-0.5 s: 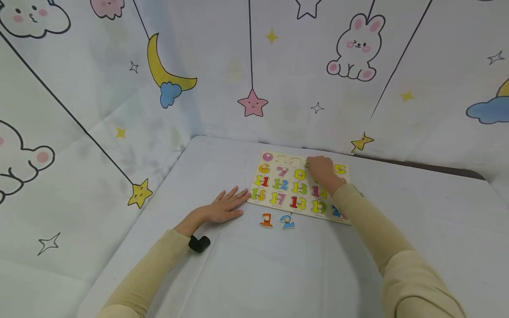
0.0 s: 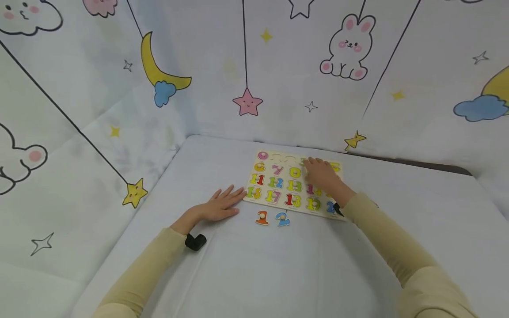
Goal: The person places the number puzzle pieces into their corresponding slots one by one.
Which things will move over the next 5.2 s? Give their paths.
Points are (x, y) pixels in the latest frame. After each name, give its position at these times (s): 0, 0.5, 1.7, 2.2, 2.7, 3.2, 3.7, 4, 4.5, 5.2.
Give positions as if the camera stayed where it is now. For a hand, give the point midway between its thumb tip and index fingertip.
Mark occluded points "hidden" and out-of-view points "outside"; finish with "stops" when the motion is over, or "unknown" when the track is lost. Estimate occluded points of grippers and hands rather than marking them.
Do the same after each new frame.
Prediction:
blue number 2 puzzle piece: (282, 219) (282, 218) (285, 223) (293, 169) (291, 159) stops
right hand: (306, 170) (284, 219) (286, 221) (298, 166) (297, 154) (295, 154) (293, 156) (293, 158) (292, 165) (264, 220)

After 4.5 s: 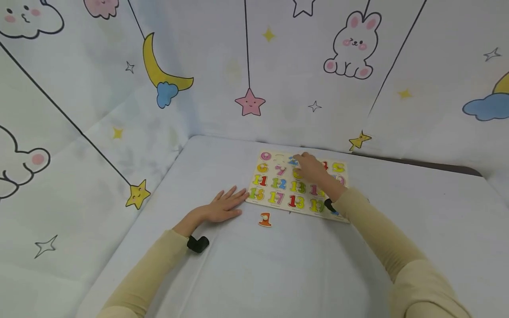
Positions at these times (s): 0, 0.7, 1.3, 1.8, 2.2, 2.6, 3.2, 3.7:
red-orange number 1 puzzle piece: (265, 219) (264, 218) (265, 218) (266, 211) (283, 157) (282, 157) stops
right hand: (296, 165) (266, 222) (268, 220) (267, 208) (287, 154) (286, 153) stops

